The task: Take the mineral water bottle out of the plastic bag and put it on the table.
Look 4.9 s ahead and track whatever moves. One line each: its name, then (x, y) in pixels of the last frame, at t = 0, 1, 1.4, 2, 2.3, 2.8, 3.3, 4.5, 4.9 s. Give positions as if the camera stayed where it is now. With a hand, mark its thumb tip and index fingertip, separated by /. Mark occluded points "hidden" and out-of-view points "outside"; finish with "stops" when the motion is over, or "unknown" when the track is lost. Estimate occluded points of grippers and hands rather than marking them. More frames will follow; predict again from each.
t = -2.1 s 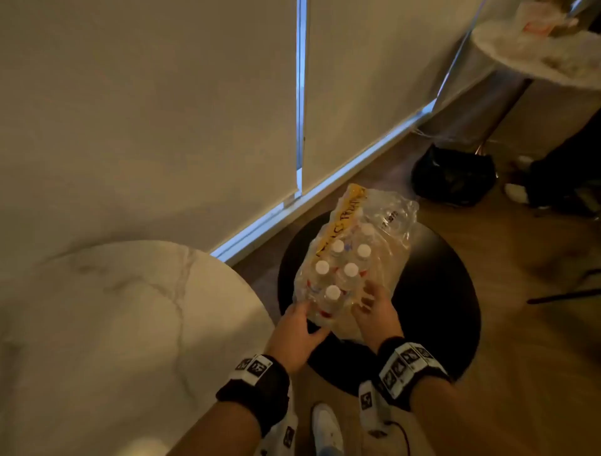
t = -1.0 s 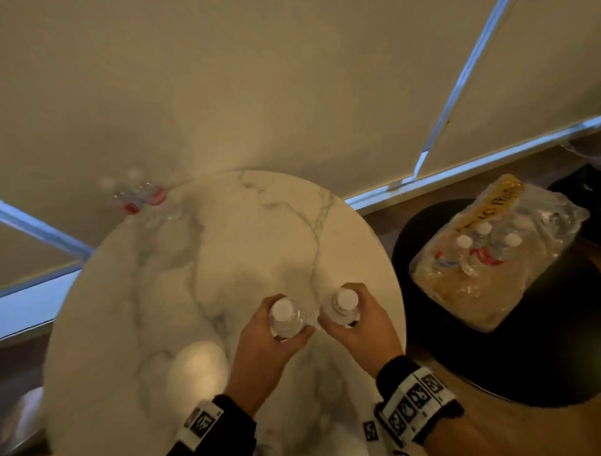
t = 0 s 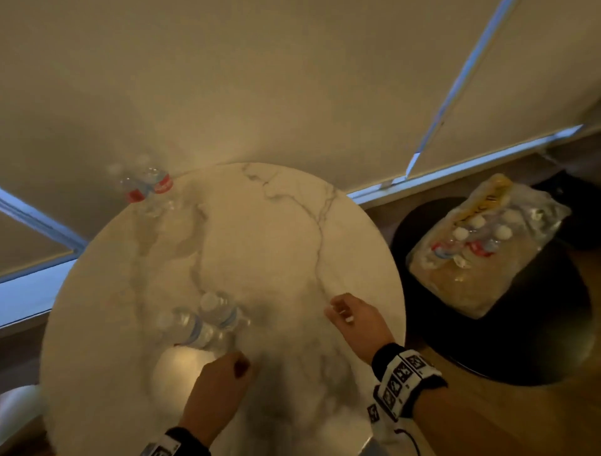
small water bottle with red and blue label: (449, 246) (457, 250) (424, 269) (194, 367) (191, 365) (197, 362) stops
small water bottle with red and blue label: (488, 244) (493, 246) (464, 260) (238, 349) (230, 343) stops
small water bottle with red and blue label: (471, 229) (471, 229) (471, 229) (471, 229) (471, 229) (471, 229) (471, 229) (406, 290) (252, 386)
small water bottle with red and blue label: (504, 222) (504, 222) (504, 222) (504, 222) (504, 222) (504, 222) (505, 228) (440, 284) (286, 363)
left hand: (259, 366)/(249, 380) (477, 256)/(456, 236) (451, 277)/(430, 259) (216, 371)/(196, 356) (217, 376)/(192, 362) (361, 349)/(340, 343) (479, 262)/(470, 253) (427, 304)/(413, 274) (273, 390)/(254, 363)
right hand: (326, 310)/(330, 307) (479, 245)/(493, 239) (446, 267)/(458, 252) (221, 369)/(234, 336) (214, 375)/(234, 327) (394, 298)/(398, 297) (500, 231)/(503, 232) (426, 301)/(440, 274) (267, 393)/(282, 358)

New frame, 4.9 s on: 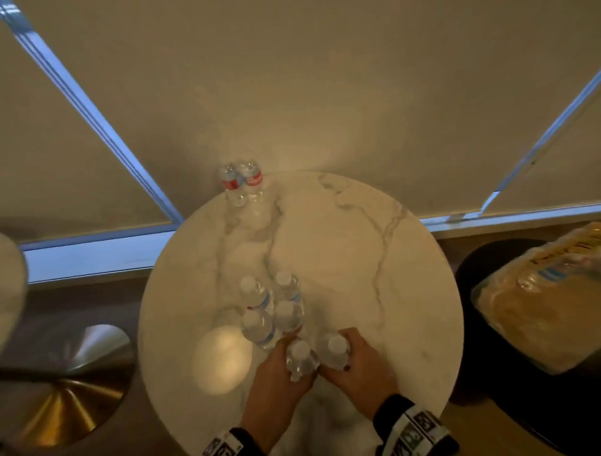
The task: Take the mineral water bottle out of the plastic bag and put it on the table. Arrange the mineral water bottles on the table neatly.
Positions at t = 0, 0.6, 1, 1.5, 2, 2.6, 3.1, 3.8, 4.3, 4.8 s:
small water bottle with red and blue label: (301, 360) (286, 356) stops
small water bottle with red and blue label: (333, 351) (319, 347) stops
small water bottle with red and blue label: (549, 275) (549, 275) (549, 275) (549, 275) (553, 274) (532, 289) (344, 411) (271, 394) (276, 396) (276, 396)
small water bottle with red and blue label: hidden hidden hidden hidden (584, 307) (580, 328) (403, 410) (313, 393) stops
left hand: (320, 368)/(309, 339) (321, 393)/(309, 394) (492, 321)/(477, 330) (560, 294)/(544, 274) (581, 276)/(574, 267) (564, 303)/(548, 275) (368, 436)/(352, 387) (287, 418)/(264, 375) (222, 331)/(216, 319) (247, 285)/(257, 271)
right hand: (314, 369)/(331, 344) (359, 364)/(366, 349) (526, 312)/(525, 315) (573, 262)/(571, 264) (579, 311)/(578, 292) (570, 339)/(570, 312) (382, 434)/(394, 398) (303, 432)/(321, 376) (325, 284)/(327, 274) (284, 271)/(285, 260)

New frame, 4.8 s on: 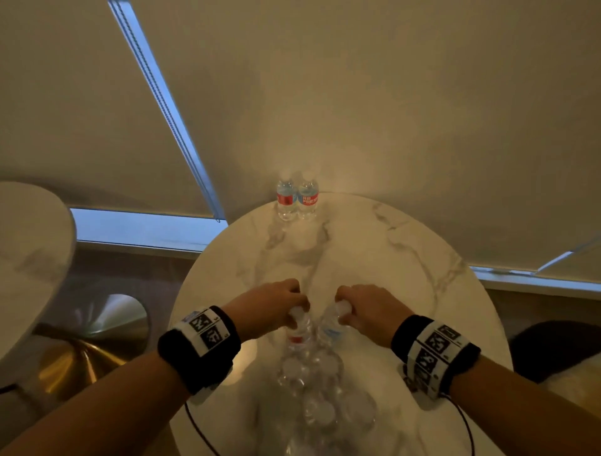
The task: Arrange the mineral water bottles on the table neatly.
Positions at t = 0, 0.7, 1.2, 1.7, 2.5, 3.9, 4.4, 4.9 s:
small water bottle with red and blue label: (299, 328) (335, 207) (329, 202) (328, 204) (330, 194) stops
small water bottle with red and blue label: (333, 322) (361, 206) (350, 203) (348, 199) stops
small water bottle with red and blue label: (294, 372) (294, 372) (294, 372) (294, 372) (295, 373) (288, 214) (285, 208) (285, 208)
small water bottle with red and blue label: (327, 369) (327, 369) (327, 369) (327, 369) (326, 371) (310, 212) stops
left hand: (295, 322)/(306, 307) (346, 186)/(332, 181) (339, 183)/(327, 179) (335, 186)/(322, 178) (299, 383)/(309, 360) (293, 194)/(282, 187) (287, 204)/(274, 193) (318, 402)/(326, 382)
right hand: (337, 318)/(339, 304) (365, 196)/(361, 188) (349, 197)/(350, 182) (351, 200)/(353, 173) (326, 373)/(316, 354) (308, 196)/(304, 188) (320, 220)/(318, 203) (355, 412)/(351, 393)

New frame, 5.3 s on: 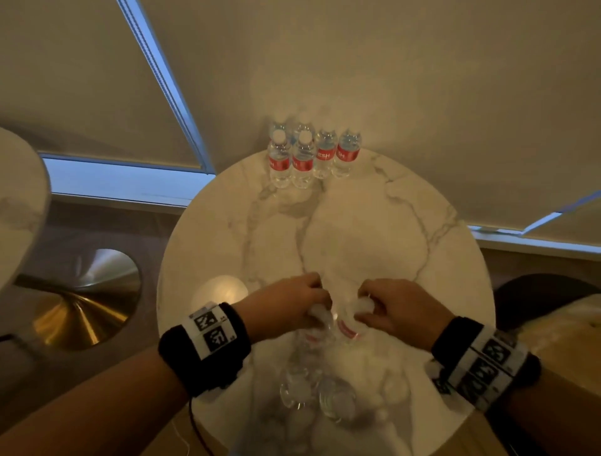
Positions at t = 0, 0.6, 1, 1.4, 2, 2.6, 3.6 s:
small water bottle with red and blue label: (316, 324) (326, 179) (324, 179) (323, 173) (321, 165) stops
small water bottle with red and blue label: (352, 320) (353, 167) (348, 164) (348, 160) (351, 171) (351, 171) hidden
small water bottle with red and blue label: (298, 387) hidden hidden hidden (300, 392) (351, 297) (371, 173)
small water bottle with red and blue label: (337, 399) hidden hidden hidden (338, 398) (381, 296) (380, 142)
left hand: (322, 327)/(329, 307) (339, 156)/(335, 148) (337, 152)/(330, 143) (331, 161)/(322, 144) (307, 408)/(314, 381) (352, 310)/(355, 290) (389, 157)/(388, 144)
right hand: (355, 319)/(363, 306) (354, 150)/(365, 147) (346, 148)/(357, 143) (350, 170)/(363, 153) (350, 432)/(338, 389) (390, 300)/(391, 284) (382, 136)/(385, 128)

